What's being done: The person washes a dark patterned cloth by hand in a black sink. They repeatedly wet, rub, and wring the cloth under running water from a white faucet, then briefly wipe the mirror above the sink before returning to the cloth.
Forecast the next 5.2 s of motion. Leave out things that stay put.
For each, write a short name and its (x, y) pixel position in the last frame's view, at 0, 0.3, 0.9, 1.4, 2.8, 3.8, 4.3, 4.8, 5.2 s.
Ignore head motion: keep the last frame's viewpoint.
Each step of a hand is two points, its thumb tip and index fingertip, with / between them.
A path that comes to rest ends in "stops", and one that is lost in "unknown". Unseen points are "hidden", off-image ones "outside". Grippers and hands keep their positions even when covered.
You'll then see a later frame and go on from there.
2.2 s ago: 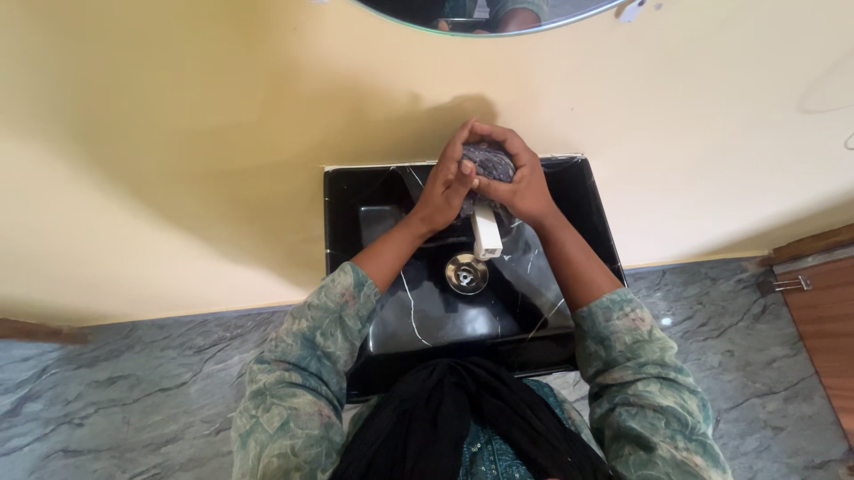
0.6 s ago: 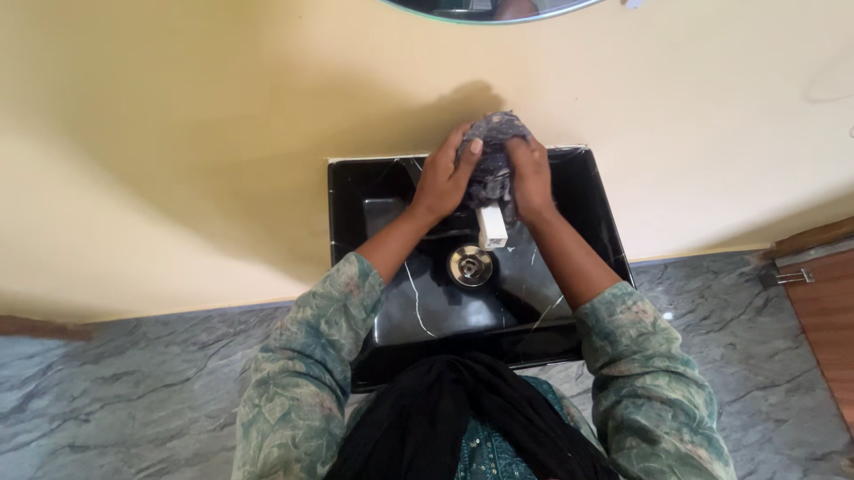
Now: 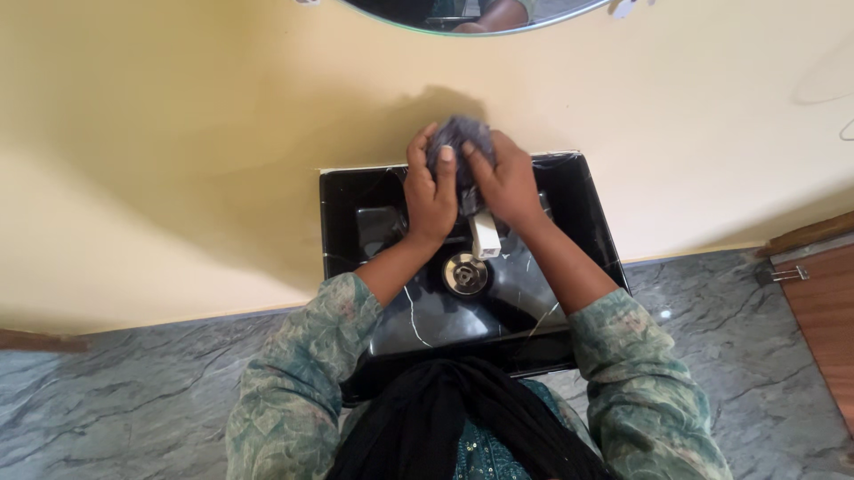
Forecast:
dark grey-purple patterned cloth: (462, 147) (491, 159) (456, 158) (484, 163) (456, 154) (459, 150) (468, 157) (481, 157) (456, 150)
left hand: (450, 153)/(436, 127) (495, 175)/(471, 126) (444, 149)/(433, 135) (467, 153)/(456, 117) (435, 151)/(434, 137) (454, 160)/(450, 142) (461, 165)/(449, 153) (460, 154)/(460, 141) (449, 154)/(451, 159)
right hand: (470, 146)/(471, 139) (499, 137)/(492, 152) (461, 175)/(464, 161) (508, 129)/(490, 141) (461, 181)/(466, 153) (458, 183)/(456, 149) (486, 151)/(476, 139) (508, 138)/(497, 131) (461, 178)/(460, 146)

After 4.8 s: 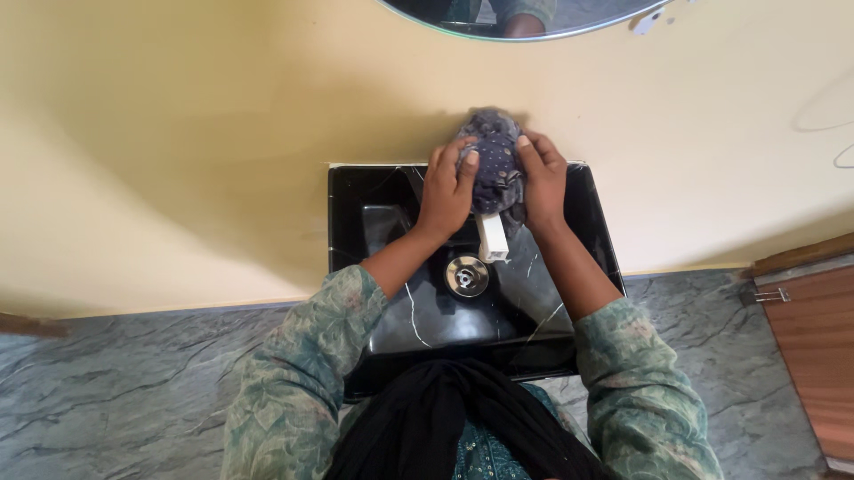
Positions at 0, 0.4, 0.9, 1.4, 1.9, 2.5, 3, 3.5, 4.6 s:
dark grey-purple patterned cloth: (492, 159) (468, 151) (488, 161) (479, 147) (472, 161) (476, 135) (464, 164) (461, 168) (483, 150)
left hand: (473, 155)/(473, 141) (460, 154)/(460, 159) (498, 171)/(480, 136) (464, 147)/(465, 158) (476, 156)/(464, 144) (466, 149)/(457, 145) (452, 169)/(453, 163) (460, 164)/(464, 150) (476, 153)/(466, 148)
right hand: (520, 142)/(509, 134) (473, 178)/(475, 147) (512, 143)/(491, 149) (476, 177)/(478, 152) (507, 151)/(490, 155) (514, 146)/(501, 136) (496, 181)/(487, 167) (497, 188)/(496, 160) (483, 179)/(491, 150)

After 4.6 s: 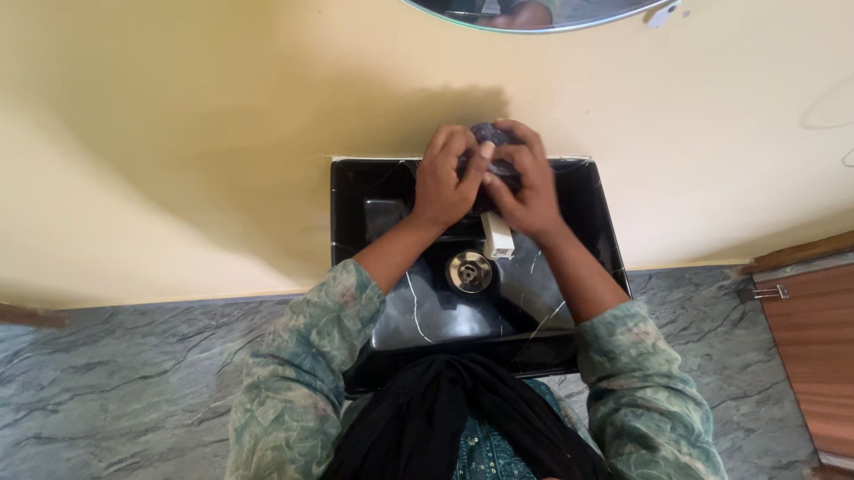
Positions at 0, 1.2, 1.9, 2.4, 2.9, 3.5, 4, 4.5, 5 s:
dark grey-purple patterned cloth: (492, 144) (485, 149) (491, 149) (503, 151) (478, 170) (514, 140) (470, 145) (495, 129) (485, 149)
left hand: (486, 146)/(475, 142) (472, 137)/(469, 124) (445, 127)/(457, 135) (508, 180)/(486, 124) (470, 145)/(464, 116) (518, 191)/(510, 141) (458, 143)/(466, 141) (498, 169)/(495, 139) (451, 124)/(462, 141)
right hand: (491, 174)/(501, 144) (491, 162)/(493, 145) (481, 188)/(480, 173) (520, 148)/(508, 139) (495, 174)/(495, 153) (521, 151)/(510, 148) (488, 173)/(485, 143) (512, 145)/(500, 145) (492, 174)/(486, 162)

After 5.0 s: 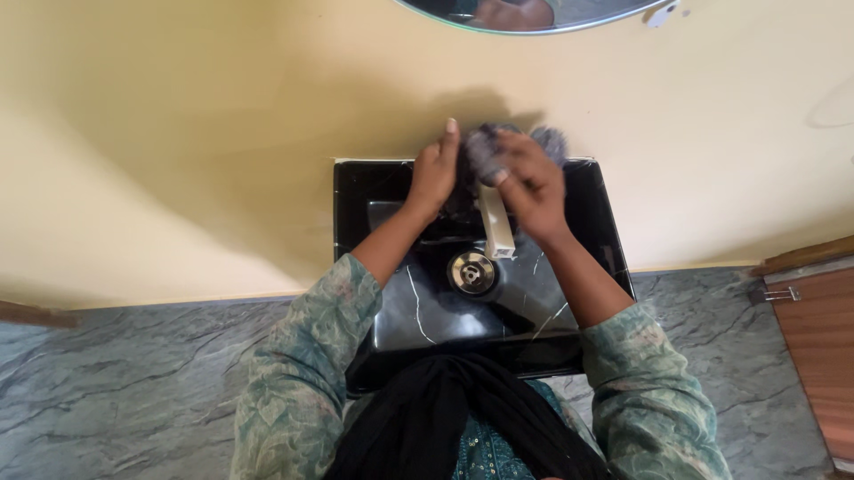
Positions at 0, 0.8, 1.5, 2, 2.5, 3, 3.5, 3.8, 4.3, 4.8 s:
dark grey-purple patterned cloth: (490, 149) (481, 129) (475, 144) (489, 134) (492, 139) (470, 138) (483, 141) (487, 131) (509, 137) (492, 136)
left hand: (456, 125)/(467, 141) (498, 165)/(501, 146) (466, 138)/(468, 129) (484, 151)/(478, 121) (465, 132)/(470, 130) (487, 150)/(482, 129) (473, 138)/(471, 138) (489, 151)/(481, 125) (474, 138)/(470, 135) (479, 142)/(477, 126)
right hand: (497, 174)/(490, 163) (513, 153)/(499, 151) (502, 152)/(491, 130) (540, 132)/(497, 126) (483, 170)/(479, 152) (510, 149)/(493, 147) (493, 159)/(495, 147) (516, 139)/(508, 138) (530, 136)/(524, 133) (514, 140)/(509, 135)

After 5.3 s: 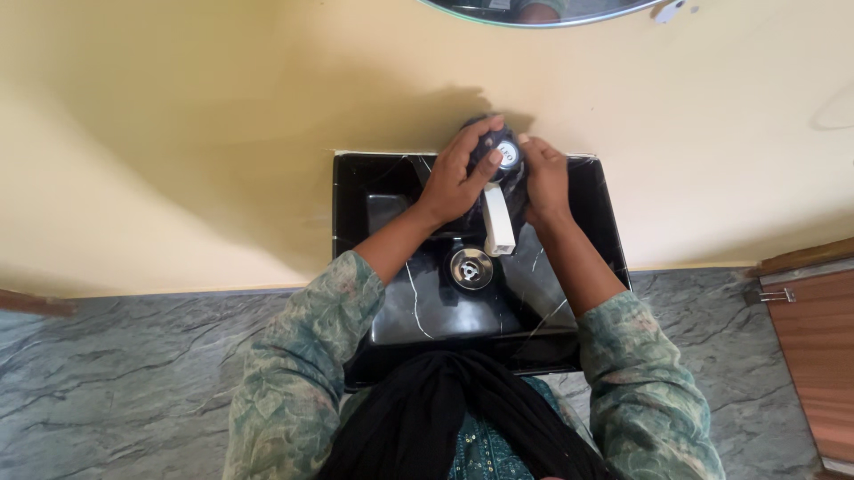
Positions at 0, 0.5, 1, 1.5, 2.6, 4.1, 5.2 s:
dark grey-purple patterned cloth: (491, 141) (478, 138) (500, 144) (478, 140) (506, 140) (476, 151) (469, 144)
left hand: (498, 153)/(497, 120) (466, 137)/(469, 137) (510, 175)/(506, 132) (467, 156)/(469, 139) (485, 145)/(490, 134) (458, 126)/(470, 128) (465, 151)/(467, 141)
right hand: (522, 139)/(510, 144) (488, 160)/(492, 145) (529, 137)/(513, 141) (500, 156)/(500, 144) (528, 136)/(517, 133) (499, 151)/(495, 140) (472, 177)/(473, 165)

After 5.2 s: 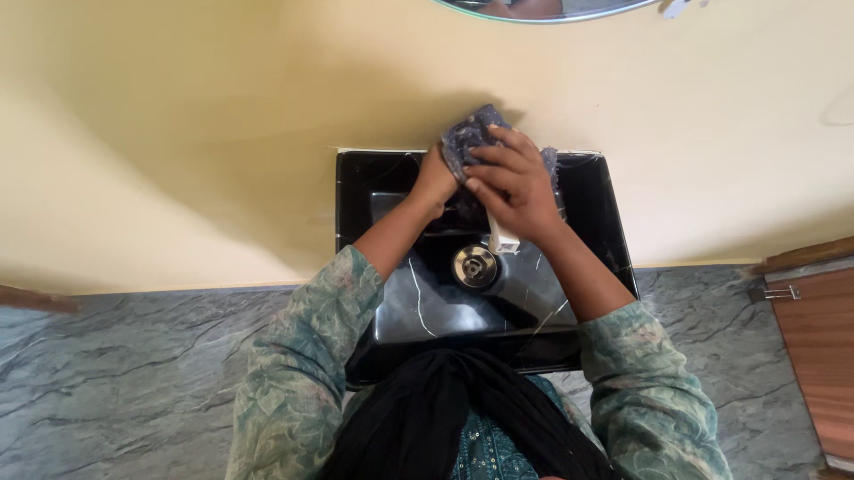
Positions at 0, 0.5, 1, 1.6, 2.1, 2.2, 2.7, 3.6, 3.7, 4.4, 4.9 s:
dark grey-purple patterned cloth: (474, 141) (506, 146) (503, 126) (503, 133) (512, 144) (512, 139) (501, 126) (495, 135) (496, 137) (529, 151) (489, 144)
left hand: (470, 148)/(472, 138) (498, 149)/(498, 130) (489, 141)/(488, 139) (501, 154)/(497, 124) (477, 144)/(478, 145) (474, 145)/(474, 142) (483, 137)/(484, 120) (471, 136)/(480, 149) (469, 134)/(475, 143) (492, 142)/(493, 136) (466, 140)/(474, 140)
right hand: (478, 175)/(479, 163) (527, 135)/(514, 137) (515, 146)/(516, 129) (531, 146)/(514, 130) (535, 146)/(529, 125) (532, 152)/(532, 126) (516, 160)/(507, 140) (504, 172)/(500, 152) (500, 169)/(498, 148) (548, 139)/(543, 138) (496, 172)/(497, 146)

